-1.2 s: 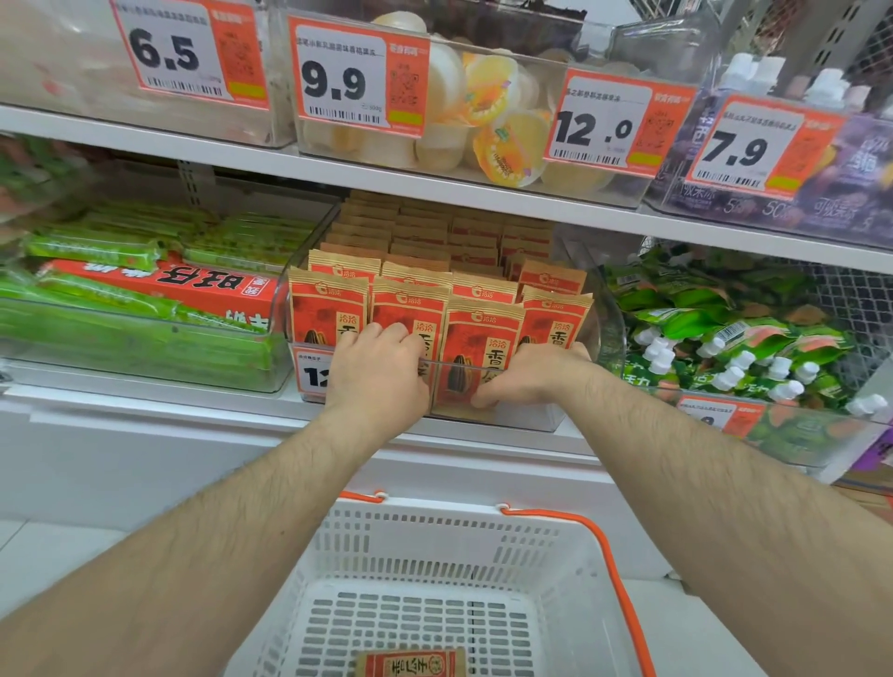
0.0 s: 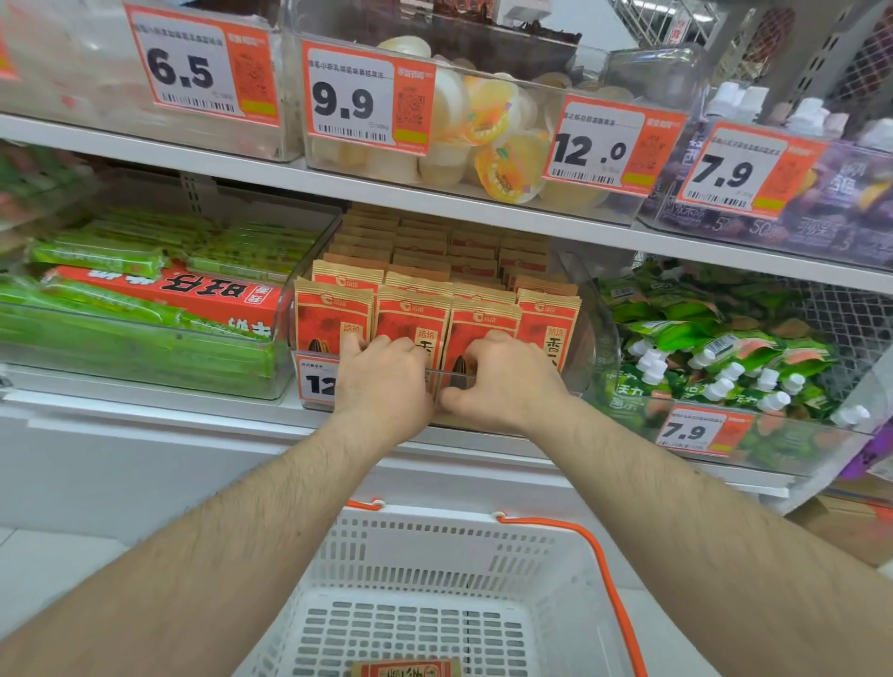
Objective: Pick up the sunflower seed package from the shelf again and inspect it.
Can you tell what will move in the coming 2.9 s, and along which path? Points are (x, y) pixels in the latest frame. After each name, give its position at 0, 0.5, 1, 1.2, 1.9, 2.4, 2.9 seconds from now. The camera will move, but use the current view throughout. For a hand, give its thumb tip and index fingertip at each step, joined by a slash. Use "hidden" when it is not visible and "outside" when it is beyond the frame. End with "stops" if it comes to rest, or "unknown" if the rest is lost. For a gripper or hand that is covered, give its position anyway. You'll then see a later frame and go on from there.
red and tan sunflower seed packet: (546, 343) (532, 375) (531, 376) (532, 376) (533, 346) (530, 376) (539, 377)
left hand: (431, 374)/(421, 365) (425, 335)/(396, 264) (450, 347)/(423, 261) (461, 351)/(435, 267) (467, 354)/(446, 285) (468, 355)/(446, 283) (522, 348)/(513, 320)
right hand: (439, 386)/(466, 375) (506, 307)/(524, 289) (521, 392)/(522, 286) (527, 384)/(521, 285) (531, 376)/(526, 275) (534, 383)/(533, 286) (534, 344)/(548, 336)

